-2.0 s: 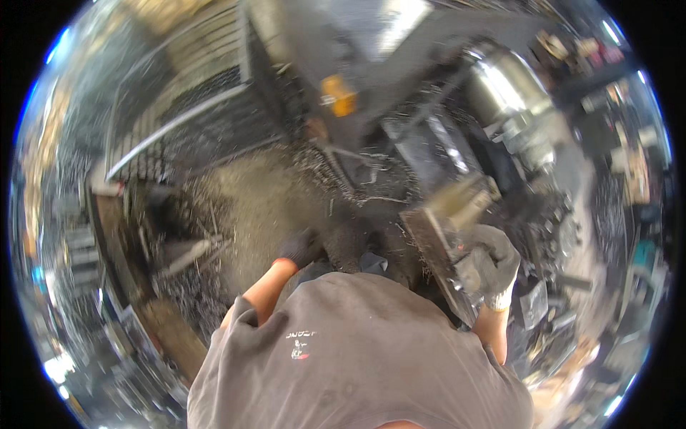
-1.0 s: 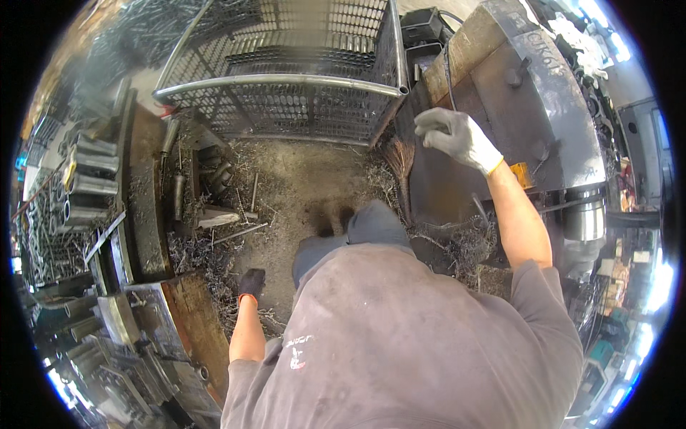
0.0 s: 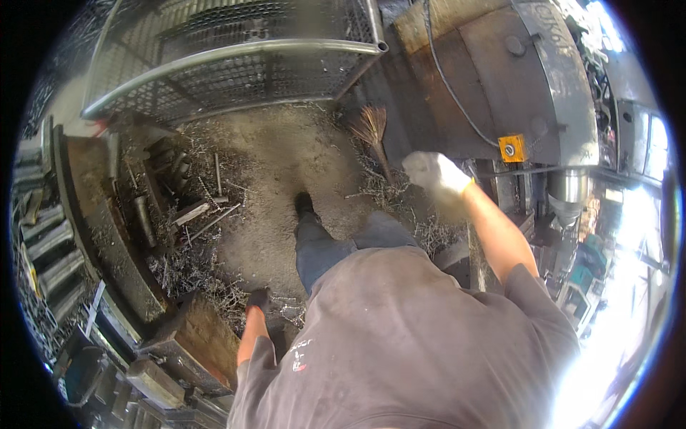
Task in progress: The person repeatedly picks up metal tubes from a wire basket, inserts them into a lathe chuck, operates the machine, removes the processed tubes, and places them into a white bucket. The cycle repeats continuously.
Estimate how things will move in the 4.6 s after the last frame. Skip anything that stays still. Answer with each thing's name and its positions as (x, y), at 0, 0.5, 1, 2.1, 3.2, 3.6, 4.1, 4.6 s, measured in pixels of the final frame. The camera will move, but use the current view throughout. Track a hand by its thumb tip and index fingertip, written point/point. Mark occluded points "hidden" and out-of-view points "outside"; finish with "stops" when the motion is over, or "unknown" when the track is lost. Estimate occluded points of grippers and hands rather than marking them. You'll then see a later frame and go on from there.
left hand: (273, 290)/(268, 289) (263, 248)/(260, 247) (282, 267)/(277, 266) (334, 420)/(326, 414) (300, 388)/(299, 383) (285, 413)/(284, 408) outside outside
right hand: (415, 179)/(409, 169) (427, 191)/(422, 189) (393, 198)/(390, 194) outside outside (178, 413)/(175, 409) (201, 428)/(195, 423) (170, 395)/(168, 388)

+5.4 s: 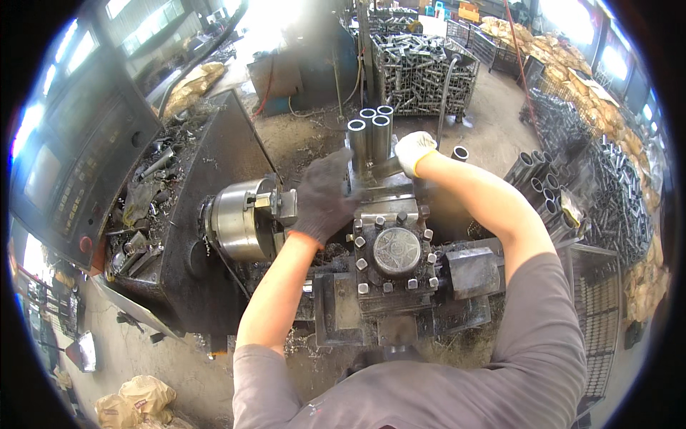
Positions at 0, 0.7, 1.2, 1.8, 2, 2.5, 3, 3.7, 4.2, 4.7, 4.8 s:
steel tube: (386, 193) hidden hidden hidden (432, 155) (407, 355) (333, 408) outside hidden hidden hidden
steel tube: (384, 168) (358, 209) (348, 212) (332, 213) (332, 213) (332, 213) hidden hidden hidden hidden hidden
left hand: (359, 188)/(352, 156) (272, 320)/(272, 316) (203, 361)/(218, 367) (184, 349)/(176, 350) (129, 253)/(115, 242) (316, 344)/(293, 301) outside outside outside outside outside
right hand: (412, 170)/(411, 161) (388, 218)/(391, 206) (367, 222)/(359, 204) (411, 196)/(412, 183) (421, 168)/(429, 161) (392, 370)/(379, 368) (348, 412)/(338, 418) outside unknown

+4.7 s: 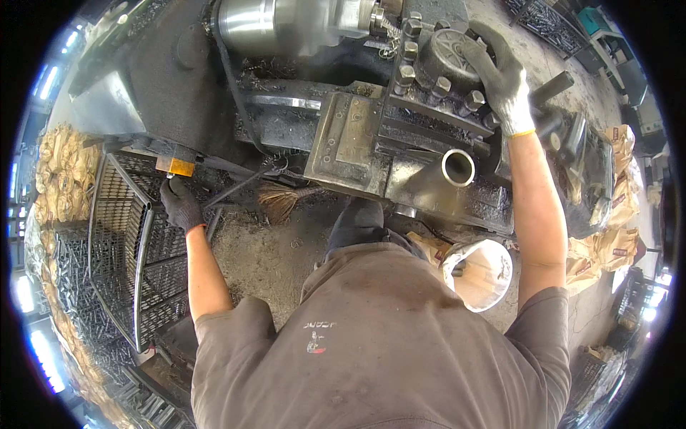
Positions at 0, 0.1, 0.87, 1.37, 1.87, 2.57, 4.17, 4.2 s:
steel tube: (437, 178) (437, 178) (437, 178) (437, 178) (437, 178) (437, 178) (429, 2) (427, 1)
steel tube: (375, 17) (375, 17) (375, 17) (375, 17) (375, 17) (391, 10) hidden hidden
left hand: (175, 179)/(169, 180) (173, 177)/(168, 179) (232, 201)/(233, 202) (269, 214)/(267, 209) (267, 193)/(265, 186) (380, 44)/(383, 11) (248, 132)/(257, 126) (228, 143)/(242, 141)
right hand: (469, 49)/(476, 29) (472, 48)/(479, 28) (458, 51)/(470, 30) (449, 31)/(454, 17) (430, 23)/(424, 19) (399, 45)/(400, 44) (477, 50)/(472, 30) (475, 42)/(472, 27)

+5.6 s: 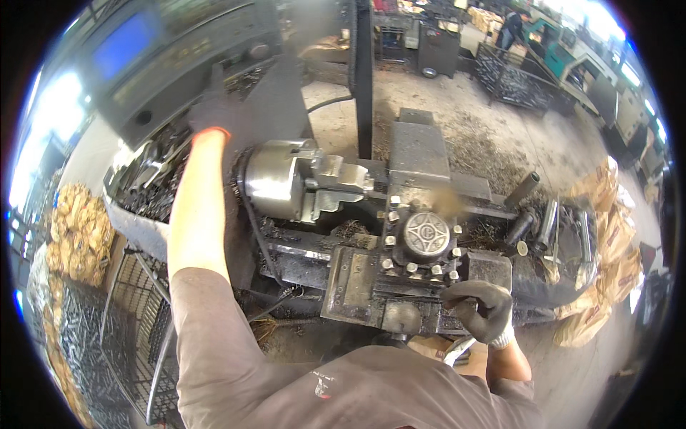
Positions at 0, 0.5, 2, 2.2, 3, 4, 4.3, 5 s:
steel tube: hidden hidden hidden hidden hidden hidden (130, 395) outside
steel tube: hidden hidden hidden hidden hidden (148, 344) (138, 392) outside
left hand: (234, 93)/(214, 68) (304, 347)/(300, 346) outside outside (140, 399)/(136, 406) (138, 396)/(137, 402) (139, 387)/(147, 382) outside
right hand: (459, 309)/(451, 292) (359, 349)/(343, 343) (242, 425)/(241, 422) (232, 421)/(233, 418) (146, 347)/(154, 347) (149, 341)/(153, 339) (137, 385)/(137, 384) unknown

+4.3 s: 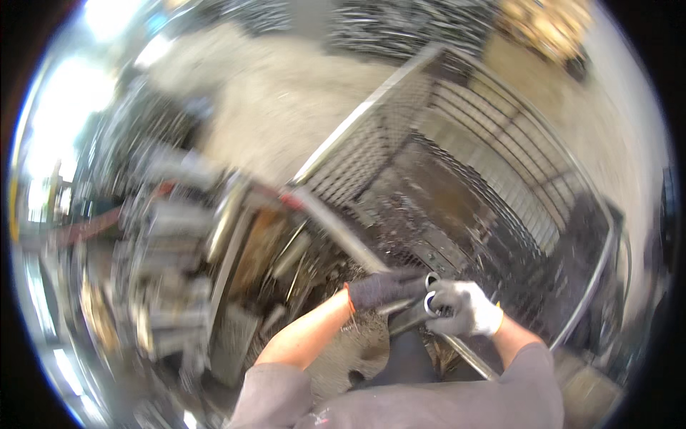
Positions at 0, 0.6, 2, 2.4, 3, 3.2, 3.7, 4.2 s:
steel tube: (150, 415) (150, 415) (150, 415) (150, 415) (148, 408) (148, 406) (154, 389) hidden
steel tube: (405, 299) outside outside outside outside outside outside outside
steel tube: (413, 316) outside (127, 384) stops
left hand: (421, 288)/(424, 274) outside outside (155, 420)/(140, 411) (158, 405)/(146, 403) (159, 405)/(147, 403) outside/(161, 428) (173, 427)/(169, 424)
right hand: (433, 323)/(434, 310) outside (158, 398)/(153, 393) (115, 393)/(111, 390) (162, 397)/(164, 391) (162, 395)/(165, 391) (158, 363)/(154, 357) outside

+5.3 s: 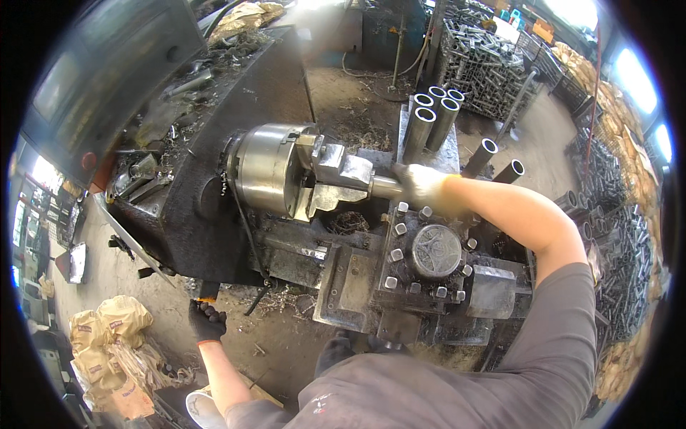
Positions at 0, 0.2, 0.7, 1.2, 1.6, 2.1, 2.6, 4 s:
steel tube: hidden hidden hidden (481, 313) (345, 343) (272, 414) outside outside
steel tube: (386, 188) (373, 180) (373, 191) (372, 217) hidden hidden hidden hidden
left hand: (192, 300)/(201, 308) (196, 297)/(203, 305) (131, 177)/(116, 165) (261, 295)/(249, 244) (320, 377)/(310, 369) outside outside outside
right hand: (396, 198)/(393, 177) (380, 188)/(372, 165) (474, 195)/(476, 184) (460, 362)/(460, 350) (340, 395)/(327, 388) outside outside unknown

